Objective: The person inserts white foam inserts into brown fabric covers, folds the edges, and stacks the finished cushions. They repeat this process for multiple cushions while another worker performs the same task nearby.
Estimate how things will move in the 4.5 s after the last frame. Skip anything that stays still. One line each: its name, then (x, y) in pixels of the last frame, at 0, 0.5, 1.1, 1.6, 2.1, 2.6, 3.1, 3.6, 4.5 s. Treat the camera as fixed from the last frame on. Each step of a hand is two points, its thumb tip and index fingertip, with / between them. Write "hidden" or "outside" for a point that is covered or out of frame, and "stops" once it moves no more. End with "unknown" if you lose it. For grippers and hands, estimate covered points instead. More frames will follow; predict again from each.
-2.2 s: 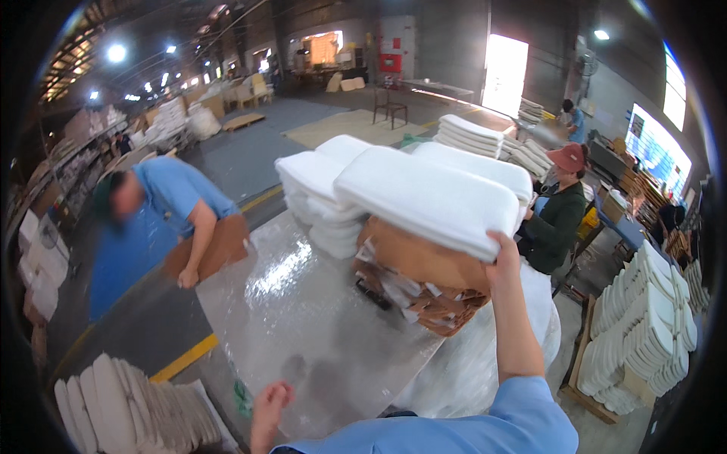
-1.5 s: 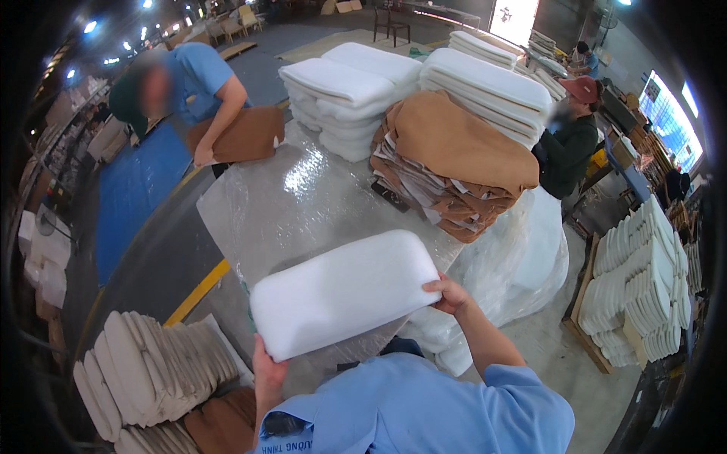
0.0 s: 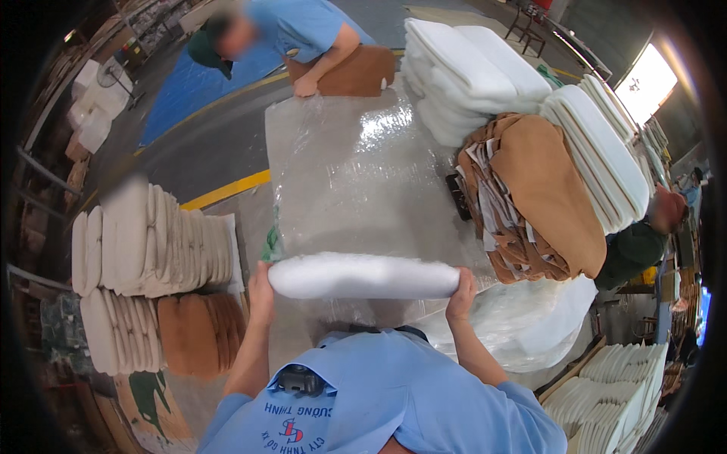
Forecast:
white foam insert: (363, 276) (363, 296) (362, 304) (373, 301) (376, 296) (373, 301) (358, 313) (362, 313) (262, 313)
brown fabric cover: (550, 191) (550, 191) (550, 191) (550, 191) (550, 191) (561, 187) (549, 180) (500, 201) (330, 193)
left hand: (257, 259)/(270, 257) (358, 309)/(350, 285) (352, 317)/(347, 295) (343, 319)/(344, 297) (344, 312)/(342, 289) (350, 320)/(347, 299) (351, 322)/(346, 306) (350, 334)/(353, 303) (282, 202)/(314, 186)
right hand: (465, 269)/(452, 271) (409, 290)/(402, 274) (366, 293)/(368, 290) (393, 304)/(396, 285) (505, 196)/(517, 178) (516, 164)/(527, 158) (552, 130)/(549, 137) (491, 119)/(492, 119) (456, 123)/(454, 117)

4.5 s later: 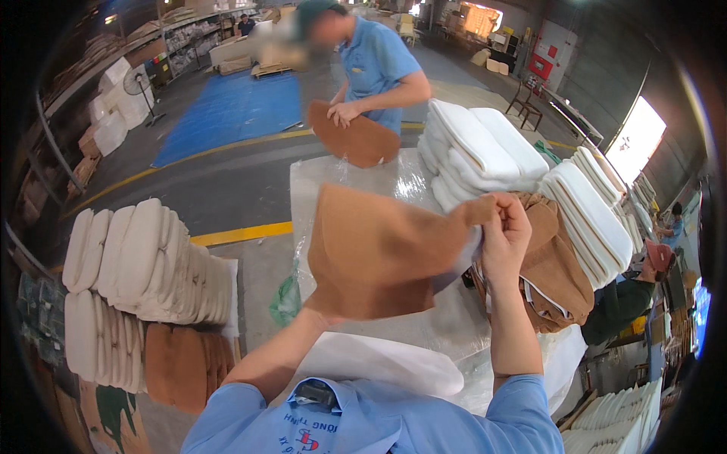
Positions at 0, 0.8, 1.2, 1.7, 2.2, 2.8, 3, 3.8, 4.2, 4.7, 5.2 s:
brown fabric cover: (381, 252) (428, 269) (435, 297) (422, 323) (418, 334) (393, 331) (381, 337) (366, 333) (358, 340) (374, 324) (358, 335)
left hand: (324, 255)/(356, 245) (411, 240)/(437, 248) (357, 279)/(381, 259) (331, 327)/(333, 314) (319, 334)/(318, 323) (297, 358)/(310, 354) (290, 359)/(297, 351) (309, 339)/(307, 331) (318, 358)/(319, 338) (318, 337)/(324, 322) (312, 325)/(321, 320)
right hand: (485, 205)/(484, 200) (473, 273)/(477, 250) (505, 302)/(505, 288) (352, 277)/(352, 281) (342, 330)/(345, 337) (317, 336)/(320, 340) (311, 344)/(316, 341) (304, 330)/(303, 330) (401, 351)/(390, 324) (432, 316)/(436, 306) (438, 360)/(438, 353)

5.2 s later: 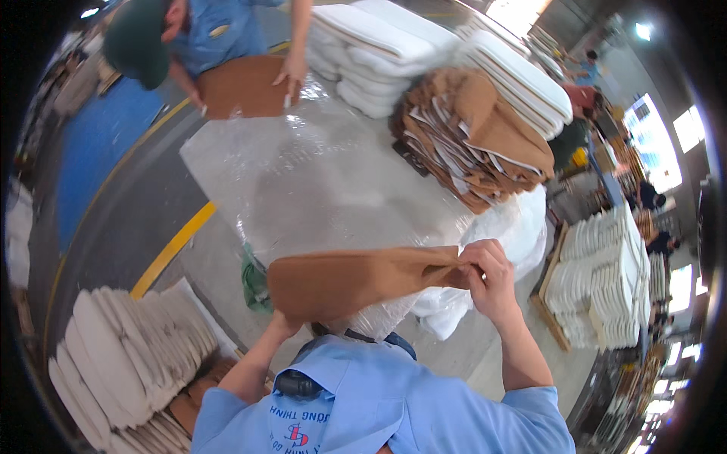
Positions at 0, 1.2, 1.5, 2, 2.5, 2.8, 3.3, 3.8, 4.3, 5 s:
white foam insert: hidden (467, 298) (473, 302) (475, 304) (475, 304) (475, 304) (475, 304) (475, 304) (475, 304) (490, 302)
brown fabric cover: (358, 281) (406, 322) (399, 322) (397, 327) (396, 323) (389, 321) (384, 310) (379, 305) (384, 308) (398, 295)
left hand: (306, 300)/(311, 289) (428, 299)/(434, 301) (420, 303)/(431, 311) (422, 305)/(427, 315) (426, 308)/(409, 307) (431, 321)/(418, 326) (424, 325)/(420, 325) (427, 314)/(417, 311) (428, 323)/(420, 313) (442, 298)/(441, 292)
right hand: (464, 268)/(463, 262) (431, 351)/(446, 342) (422, 331)/(436, 310) (415, 335)/(418, 328) (424, 335)/(435, 341) (420, 340)/(431, 339) (409, 330)/(410, 305) (409, 319)/(422, 330) (420, 319)/(416, 314) (440, 303)/(436, 304)

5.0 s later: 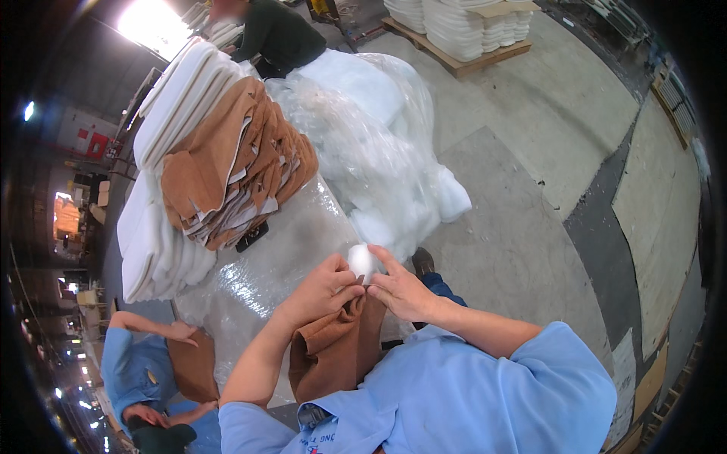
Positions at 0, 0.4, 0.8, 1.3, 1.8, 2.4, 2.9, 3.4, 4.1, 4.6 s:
white foam insert: (362, 263) (353, 249) (344, 225) (339, 222) (354, 241) (377, 257) (372, 264) (366, 271) (380, 269) (311, 397)
brown fabric cover: (336, 345) (341, 328) (343, 305) (339, 298) (349, 308) (375, 324) (391, 328) (392, 324) (397, 330) (370, 344)
left hand: (360, 292)/(357, 287) (360, 275)/(355, 274) (360, 253)/(358, 258) (356, 254)/(357, 261) (363, 257)/(366, 266) (386, 265)/(386, 271) (396, 260)/(392, 271) (360, 288)/(361, 293) (317, 351)/(316, 350) (357, 356)/(350, 350)
right hand: (368, 290)/(375, 287) (367, 269)/(368, 267) (362, 248)/(365, 251) (362, 248)/(365, 256) (368, 256)/(371, 264) (396, 253)/(387, 269) (397, 256)/(386, 269) (401, 249)/(381, 270) (389, 240)/(396, 247) (343, 333)/(338, 318)

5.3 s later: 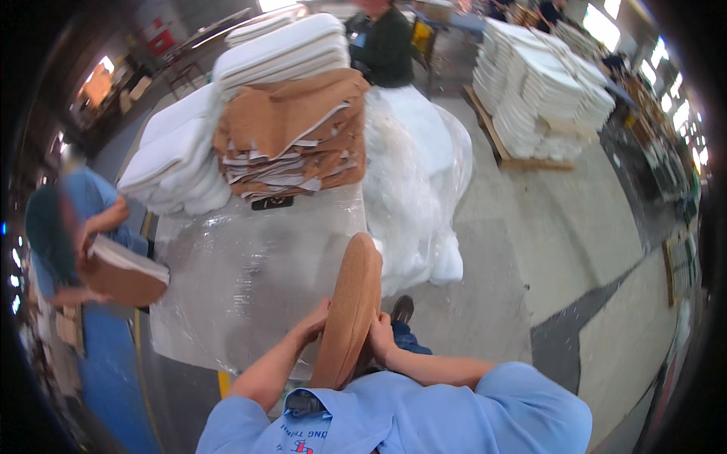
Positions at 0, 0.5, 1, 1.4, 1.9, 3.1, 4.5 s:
white foam insert: hidden hidden (383, 259) (388, 266) (388, 267) (387, 278) hidden
brown fabric cover: (350, 312) (357, 310) (370, 316) (388, 316) (388, 314) (360, 323) (386, 303)
left hand: (352, 301)/(349, 294) (352, 286)/(361, 291) (357, 280)/(366, 286) (358, 277)/(364, 285) (362, 261)/(364, 272) (372, 272)/(373, 278) (379, 277)/(376, 273)
right hand: (369, 303)/(375, 308) (393, 268)/(385, 271) (400, 269)/(386, 275) (395, 283)/(381, 288) (385, 306)/(378, 310) (384, 306)/(383, 310) (393, 269)/(390, 272)

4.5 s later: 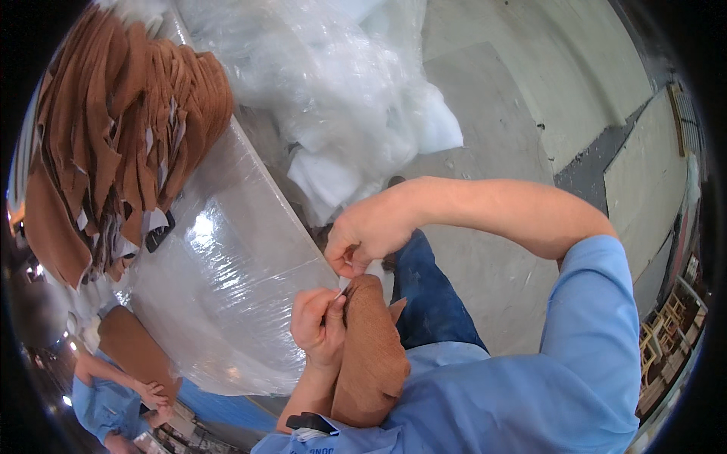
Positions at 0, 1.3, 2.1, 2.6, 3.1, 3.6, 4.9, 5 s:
brown fabric cover: (369, 352) (340, 334) (385, 330) (385, 321) (355, 348) (376, 340) stops
left hand: (341, 295)/(334, 293) (330, 255)/(333, 270) (381, 245)/(371, 262) (381, 241)/(373, 258) (354, 268)/(349, 276) (362, 286)/(356, 289) (340, 304)/(334, 308) (337, 316)/(331, 319)
right hand: (358, 276)/(356, 277) (343, 243)/(348, 243) (389, 240)/(399, 245) (386, 248)/(394, 250) (365, 260)/(373, 269) (378, 263)/(385, 269) (362, 282)/(365, 268) (361, 282)/(366, 268)

